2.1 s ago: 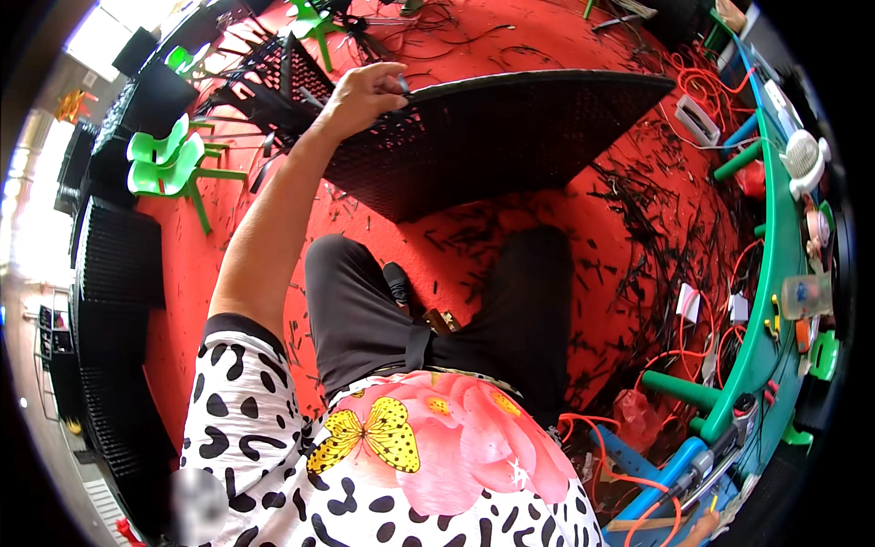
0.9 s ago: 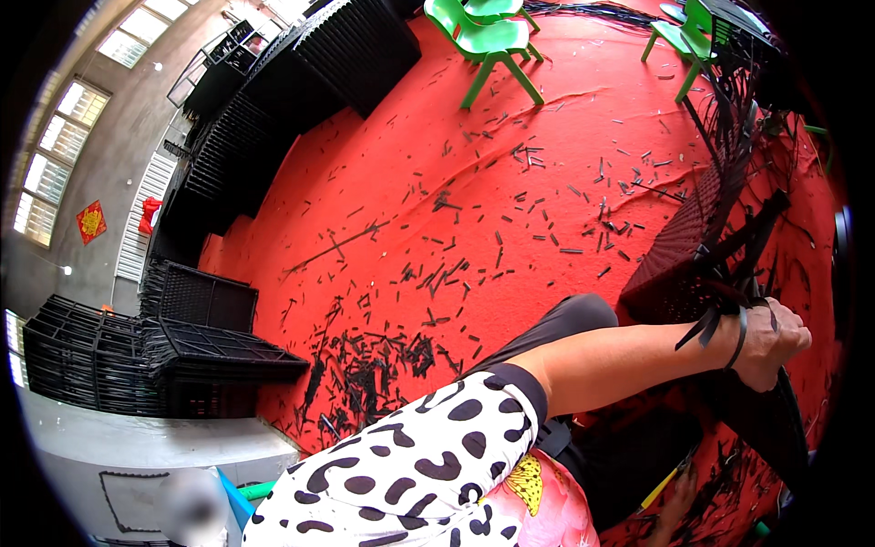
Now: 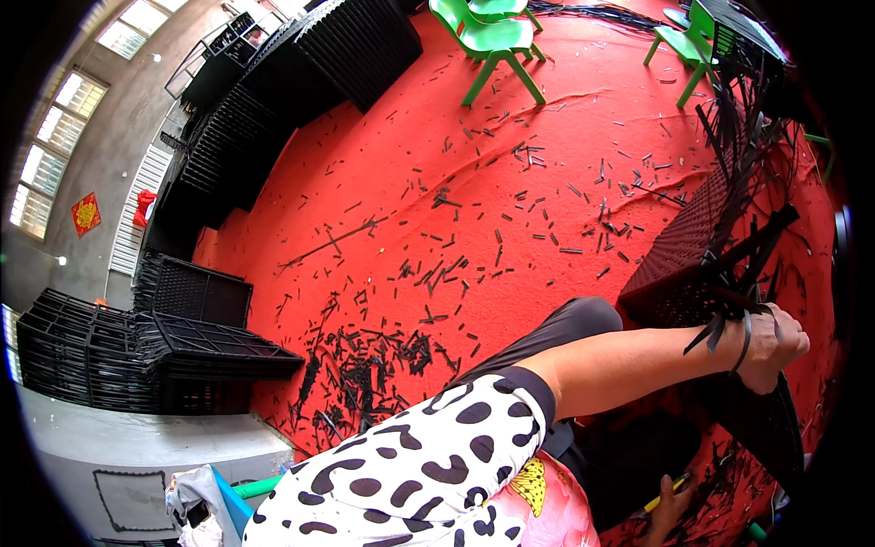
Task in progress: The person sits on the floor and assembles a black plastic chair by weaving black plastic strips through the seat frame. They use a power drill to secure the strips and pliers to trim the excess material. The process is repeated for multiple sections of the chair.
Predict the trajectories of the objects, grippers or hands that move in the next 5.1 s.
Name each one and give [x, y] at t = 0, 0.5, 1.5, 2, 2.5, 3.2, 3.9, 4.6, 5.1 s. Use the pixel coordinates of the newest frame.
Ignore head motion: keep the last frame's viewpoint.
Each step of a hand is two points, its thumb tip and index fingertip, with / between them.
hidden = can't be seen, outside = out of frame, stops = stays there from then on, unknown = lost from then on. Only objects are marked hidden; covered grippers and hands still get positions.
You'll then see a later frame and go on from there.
black woven chair frame: [711, 321] [738, 360] [742, 381] [732, 352] [725, 346] [724, 341] [734, 344] [733, 362] [740, 368]
yellow-handled cutting pliers: [666, 495] [776, 449] [778, 397] [780, 394] hidden hidden hidden hidden outside
left hand: [764, 371]/[774, 355] [767, 346]/[806, 323] [760, 356]/[802, 339] [756, 371]/[792, 354] [762, 370]/[763, 363] [767, 375]/[767, 367] [764, 370]/[767, 358] [763, 365]/[767, 349] [769, 366]/[773, 349]
right hand: [670, 478]/[694, 469] [756, 458]/[794, 438] [767, 422]/[791, 403] [776, 412]/[795, 401] unknown

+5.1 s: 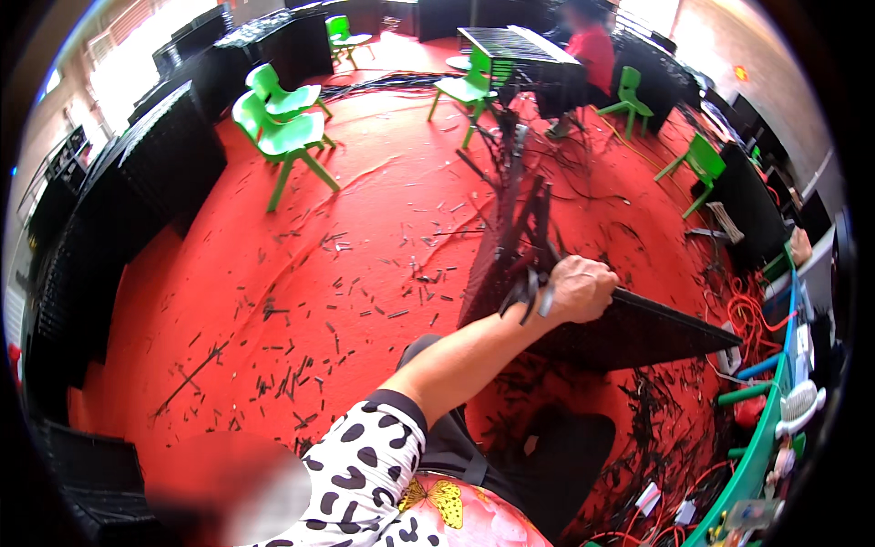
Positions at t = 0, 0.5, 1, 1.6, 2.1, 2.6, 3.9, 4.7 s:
black woven chair frame: [581, 321] [606, 336] [596, 324] [584, 326] [578, 317] [594, 356] [595, 361] [595, 354]
left hand: [607, 304]/[604, 291] [583, 256]/[586, 243] [606, 282]/[604, 261] [586, 228]/[599, 227] [644, 328]/[662, 298] [591, 337]/[578, 325] [578, 355]/[585, 343] [575, 341]/[599, 328]

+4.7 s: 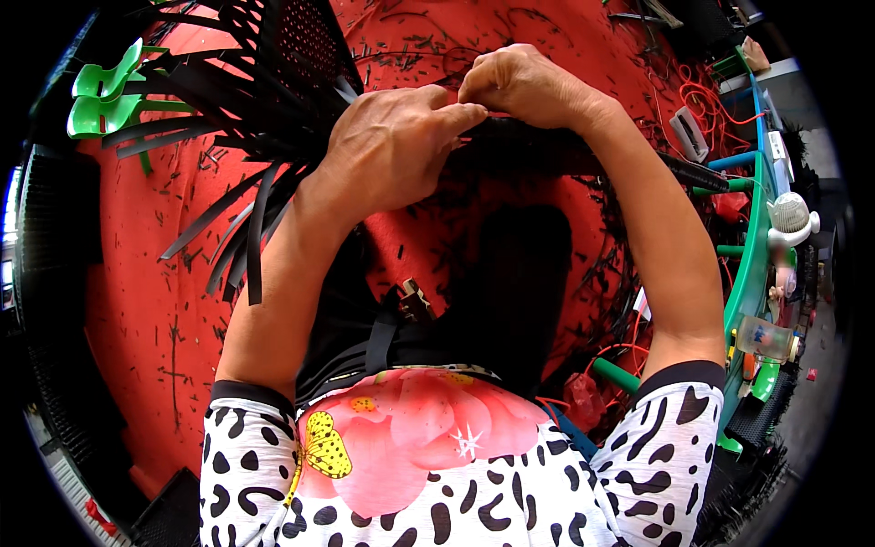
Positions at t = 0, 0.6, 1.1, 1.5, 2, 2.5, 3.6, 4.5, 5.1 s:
black woven chair frame: [492, 148] [479, 136] [477, 146] [489, 157] [497, 168] [497, 171] [503, 173] [503, 161] [503, 157]
left hand: [445, 138]/[478, 109] [440, 128]/[485, 100] [450, 132]/[483, 111] [458, 151]/[485, 132] [457, 169]/[485, 146] [450, 171]/[484, 149] [450, 174]/[483, 148] [446, 162]/[485, 133] [446, 155]/[485, 125]
right hand: [477, 99]/[465, 97] [475, 89]/[459, 87] [482, 106]/[461, 102] [478, 119]/[467, 114] [485, 155]/[483, 154] [481, 140]/[469, 139] [483, 155]/[468, 147] [494, 149]/[471, 144] [486, 129]/[471, 120]

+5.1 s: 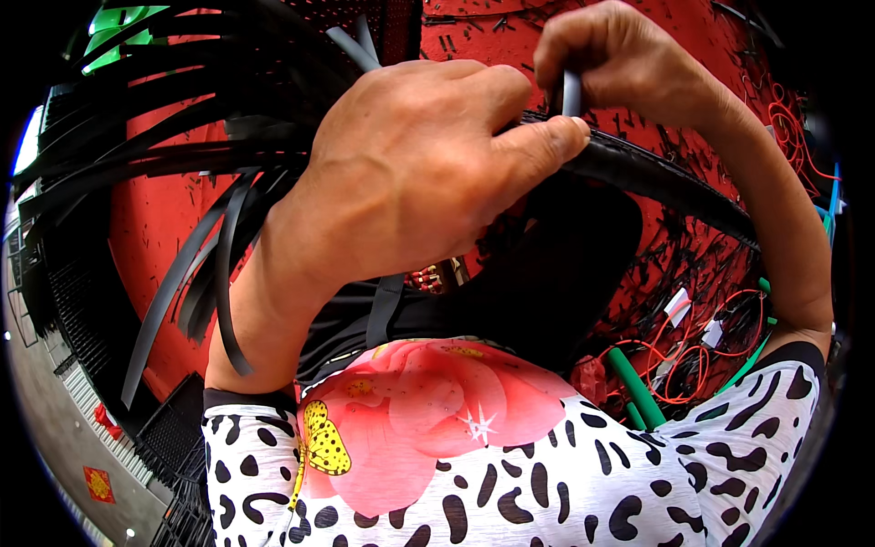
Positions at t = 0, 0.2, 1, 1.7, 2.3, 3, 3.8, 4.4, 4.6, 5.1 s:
black woven chair frame: [588, 164] [590, 153] [591, 181] [578, 195] [582, 181] [572, 194] [571, 177] [566, 182] [566, 174] [562, 168]
left hand: [507, 145]/[577, 119] [506, 137]/[576, 110] [517, 178]/[567, 143] [506, 192]/[568, 161] [506, 175]/[555, 150] [500, 182]/[550, 162] [506, 167]/[551, 144] [496, 172]/[548, 153] [494, 164]/[546, 144] [495, 158]/[553, 137]
right hand: [572, 109]/[553, 91] [544, 101]/[527, 85] [557, 157]/[537, 148] [567, 167]/[534, 163] [559, 163]/[536, 151] [534, 170]/[515, 158] [557, 142]/[526, 134] [539, 149]/[514, 135] [551, 144]/[513, 125] [540, 135]/[527, 126]

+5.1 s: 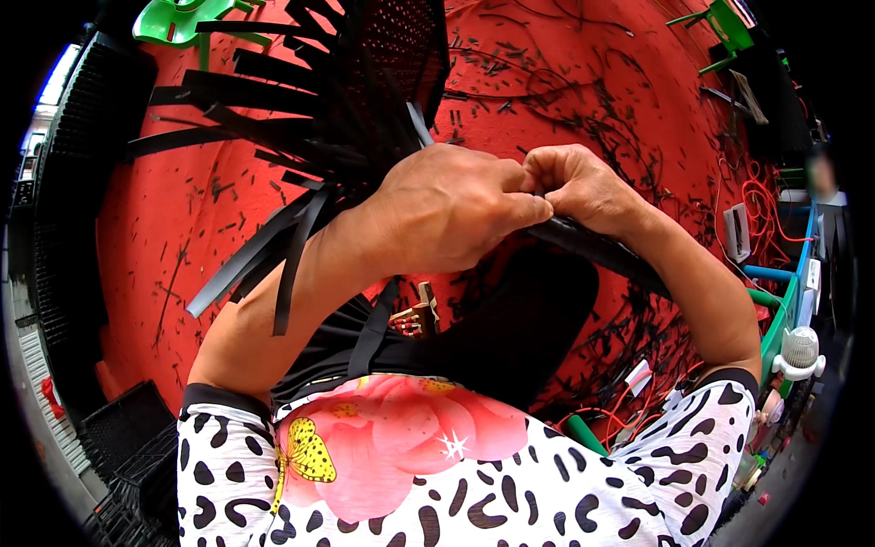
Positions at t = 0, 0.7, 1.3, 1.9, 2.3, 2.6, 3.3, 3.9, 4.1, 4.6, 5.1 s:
black woven chair frame: [547, 235] [545, 211] [556, 204] [537, 201] [519, 221] [515, 228] [553, 271] [567, 263] [572, 266] [553, 299] [557, 282]
left hand: [500, 222]/[545, 211] [514, 199]/[552, 189] [516, 192]/[553, 178] [528, 182]/[549, 160] [525, 178]/[541, 154] [526, 187]/[523, 162] [538, 256]/[517, 227] [529, 243]/[562, 227] [537, 253]/[562, 239] [546, 270]/[556, 256] [543, 257]/[554, 247]
right hand: [532, 210]/[524, 202] [549, 186]/[534, 179] [566, 188]/[522, 159] [541, 187]/[564, 167] [539, 190]/[548, 176] [543, 198]/[549, 199] [570, 219]/[573, 217] [558, 200]/[563, 195] [554, 201]/[560, 205] [557, 225]/[562, 215] [545, 207]/[547, 207]

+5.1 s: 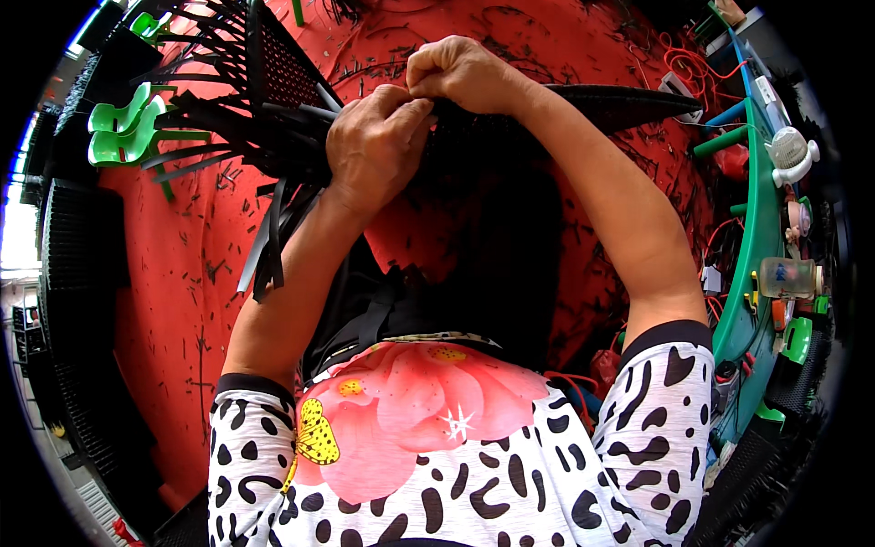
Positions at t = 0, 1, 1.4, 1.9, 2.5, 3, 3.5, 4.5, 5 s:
black woven chair frame: [458, 137] [458, 134] [453, 132] [487, 136] [451, 117] [444, 126] [395, 152] [389, 171] [383, 174]
gray pneumatic staple gun: [725, 387] [725, 387] [725, 387] [725, 387] [705, 407] [714, 276] [387, 128] [389, 119] [403, 119]
left hand: [428, 118]/[426, 104] [428, 113]/[424, 93] [416, 116]/[425, 94] [396, 102]/[409, 80] [403, 106]/[418, 46] [412, 113]/[428, 44] [412, 112]/[425, 50] [420, 107]/[423, 72] [411, 104]/[411, 73]
right hand: [417, 94]/[418, 93] [422, 95]/[424, 97] [475, 49]/[471, 52] [639, 280]/[641, 281] [694, 400]/[701, 402] [717, 321]/[720, 299] [541, 243]/[553, 221] [527, 206]/[537, 188] [528, 196]/[535, 174]

